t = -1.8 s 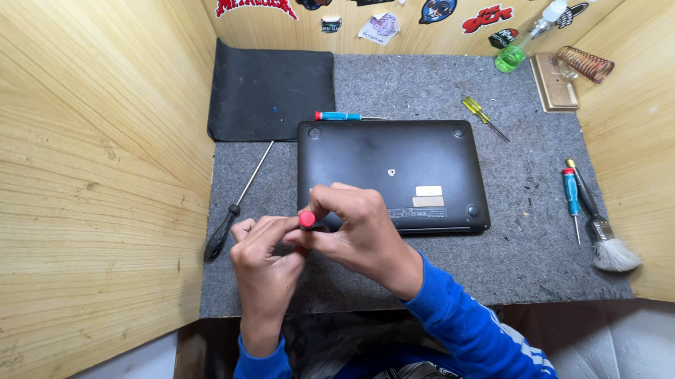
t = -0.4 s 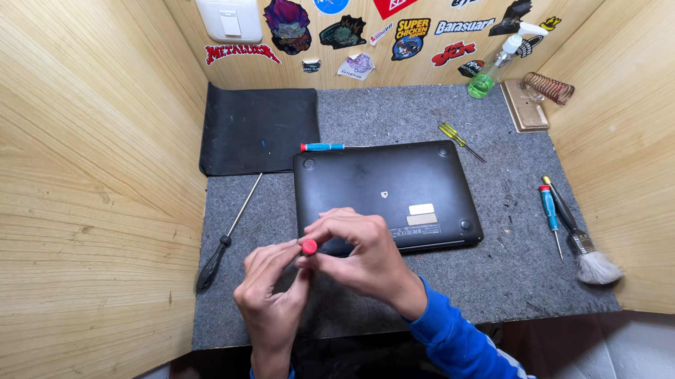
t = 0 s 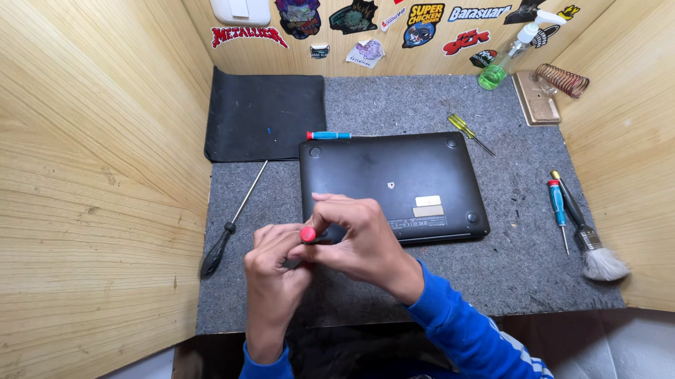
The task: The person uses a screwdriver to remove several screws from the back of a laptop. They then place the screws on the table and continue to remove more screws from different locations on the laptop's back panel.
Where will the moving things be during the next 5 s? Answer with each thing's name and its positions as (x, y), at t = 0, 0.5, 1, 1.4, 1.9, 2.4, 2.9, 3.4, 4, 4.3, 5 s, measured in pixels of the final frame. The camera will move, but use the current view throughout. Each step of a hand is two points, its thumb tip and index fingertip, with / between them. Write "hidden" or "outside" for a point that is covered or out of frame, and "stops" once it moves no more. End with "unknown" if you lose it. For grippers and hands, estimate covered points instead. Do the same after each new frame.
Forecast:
teal precision screwdriver with red cap: (309, 236) (314, 225) (365, 214) (478, 244) (620, 274) (620, 277) (615, 269) (464, 271) (454, 282) (451, 271) (470, 259)
left hand: (302, 255)/(317, 236) (313, 247)/(312, 233) (318, 264)/(316, 241) (423, 261)/(426, 265) (511, 231)/(509, 228) (528, 195)/(525, 192) (516, 213)/(510, 210) (381, 249)/(382, 242) (377, 263)/(376, 256) (382, 259)/(379, 252) (405, 255)/(395, 236)
right hand: (289, 256)/(316, 241) (300, 233)/(305, 230) (357, 213)/(361, 203) (492, 236)/(488, 230) (657, 269)/(649, 266) (656, 271)/(647, 268) (666, 271)/(655, 266) (481, 278)/(490, 271) (470, 291)/(481, 283) (476, 279)/(482, 271) (503, 262)/(500, 254)

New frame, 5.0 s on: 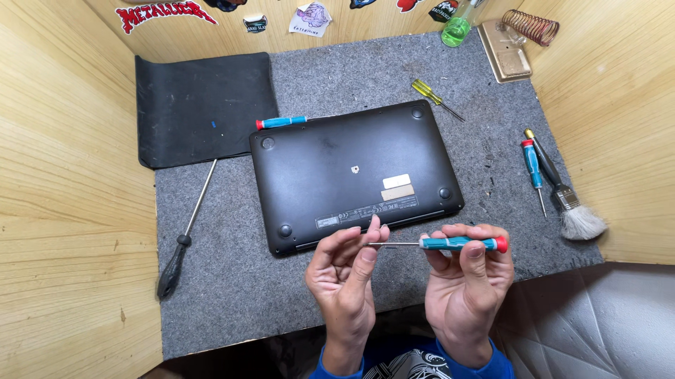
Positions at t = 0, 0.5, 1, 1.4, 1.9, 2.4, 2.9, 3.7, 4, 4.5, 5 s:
teal precision screwdriver with red cap: (441, 243) (405, 156) (392, 154) (386, 151) (374, 139) (389, 133) (406, 130) (416, 129) (418, 131) (419, 134) (415, 138)
left hand: (371, 250)/(358, 231) (332, 226)/(329, 214) (327, 224)/(326, 215) (310, 197)/(312, 188) (361, 165)/(363, 148) (353, 166)/(351, 149) (350, 149)/(356, 147) (361, 150)/(367, 145) (364, 155)/(367, 146) (357, 147)/(363, 143) (352, 146)/(360, 144)
right hand: (475, 244)/(472, 234) (406, 150)/(414, 147) (386, 150)/(393, 143) (375, 146)/(384, 142) (361, 135)/(372, 133) (384, 126)/(393, 124) (419, 114)/(422, 115) (426, 116)/(431, 117) (429, 118)/(434, 119) (435, 121)/(441, 123) (426, 127)/(434, 127)

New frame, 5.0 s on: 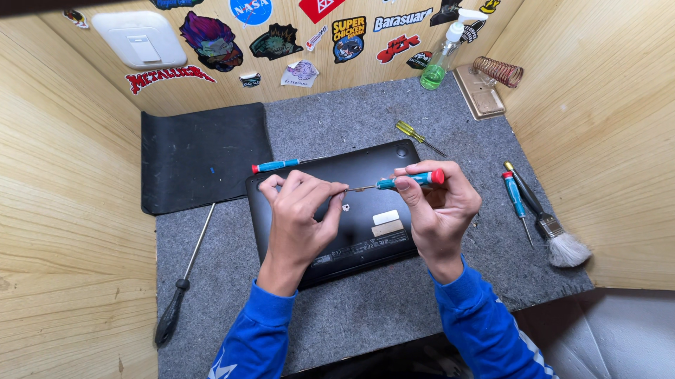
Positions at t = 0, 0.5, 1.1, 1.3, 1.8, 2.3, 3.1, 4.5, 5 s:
teal precision screwdriver with red cap: (395, 183) (389, 185) (374, 191) (377, 189) (373, 194) (369, 186) (355, 177) (358, 175) (345, 180)
left hand: (339, 192)/(346, 190) (346, 198)/(351, 190) (324, 197)/(335, 194) (326, 198)/(335, 195) (342, 207)/(346, 201) (356, 201)/(349, 210) (354, 197)/(352, 200) (355, 192)/(357, 198) (349, 195)/(348, 197)
right hand: (404, 173)/(412, 173) (393, 175)/(402, 175) (370, 184)/(378, 180) (367, 184)/(376, 181) (359, 192)/(368, 188) (353, 185)/(367, 183) (336, 189)/(340, 175) (341, 180)/(342, 168) (334, 189)/(350, 170)

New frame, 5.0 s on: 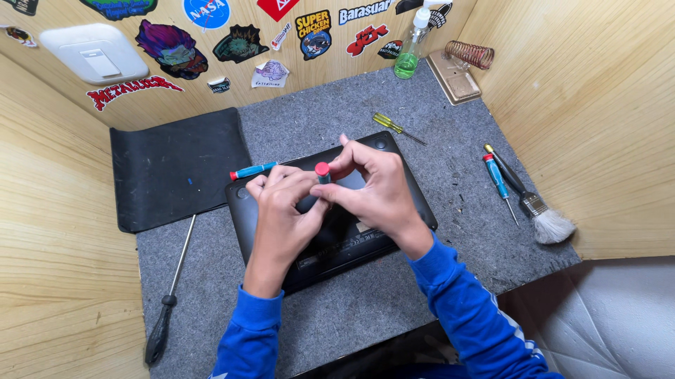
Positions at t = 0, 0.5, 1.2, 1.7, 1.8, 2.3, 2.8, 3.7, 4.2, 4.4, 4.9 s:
teal precision screwdriver with red cap: (324, 179) (330, 175) (326, 177) (337, 181) (328, 183) (320, 176) (327, 179) (328, 178) (328, 180) (325, 177) (336, 170)
right hand: (314, 190)/(327, 169) (316, 194)/(314, 163) (317, 195)/(311, 162) (319, 190)/(320, 175) (310, 194)/(320, 179) (321, 189)/(314, 169) (318, 189)/(313, 170) (317, 190)/(323, 170) (322, 191)/(324, 176) (316, 188)/(310, 167) (323, 178)/(344, 172)

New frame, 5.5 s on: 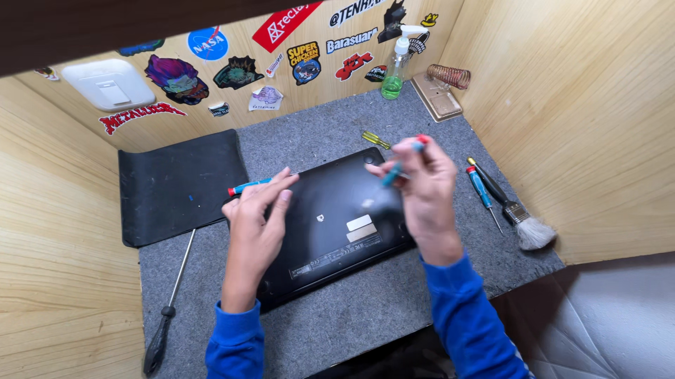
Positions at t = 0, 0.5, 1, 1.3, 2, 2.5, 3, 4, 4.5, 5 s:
teal precision screwdriver with red cap: (397, 171) (577, 285) (567, 288) (570, 286) (552, 284) (545, 282) (543, 280) (492, 254) (423, 292) (412, 302)
left hand: (286, 193)/(299, 178) (435, 221)/(434, 218) (461, 204)/(457, 206) (451, 193)/(451, 201) (453, 193)/(451, 199) (443, 200)/(451, 202) (441, 200)/(448, 203) (369, 225)/(367, 211) (331, 271)/(333, 265) (340, 278)/(339, 272)
right hand: (401, 141)/(395, 149) (621, 273)/(593, 269) (610, 269)/(582, 271) (611, 267)/(585, 267) (590, 260)/(568, 263) (583, 258)/(558, 261) (578, 255)/(556, 260) (518, 241)/(507, 241) (417, 298)/(432, 287) (407, 308)/(423, 303)

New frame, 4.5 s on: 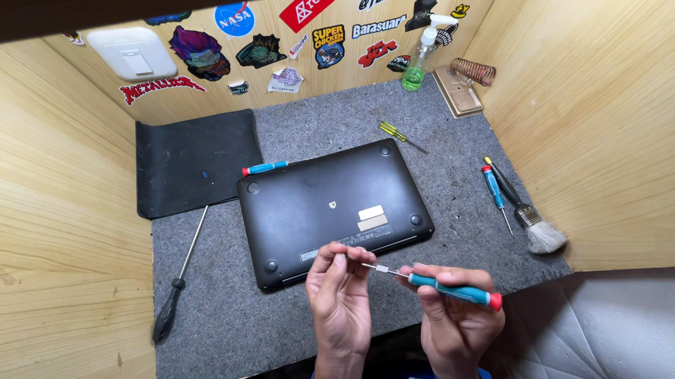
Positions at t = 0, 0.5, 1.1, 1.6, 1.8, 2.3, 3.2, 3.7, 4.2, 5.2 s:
teal precision screwdriver with red cap: (432, 283) (420, 292) (418, 268) (424, 254) (417, 252) (321, 247) (306, 255) (290, 257) (260, 261) (258, 255)
left hand: (341, 256)/(344, 250) (349, 264)/(348, 257) (355, 268)/(356, 261) (353, 271)/(355, 256) (336, 288)/(343, 278) (261, 294)/(256, 282) (263, 295)/(259, 282) (262, 294)/(259, 284) (267, 273)/(263, 267) (266, 274)/(268, 270)
right hand: (425, 288)/(441, 279) (415, 297)/(431, 294) (422, 272)/(430, 261) (432, 257)/(437, 245) (419, 254)/(424, 243) (313, 253)/(317, 244) (293, 264)/(295, 254) (277, 266)/(280, 259) (243, 275)/(279, 264) (249, 285)/(238, 247)

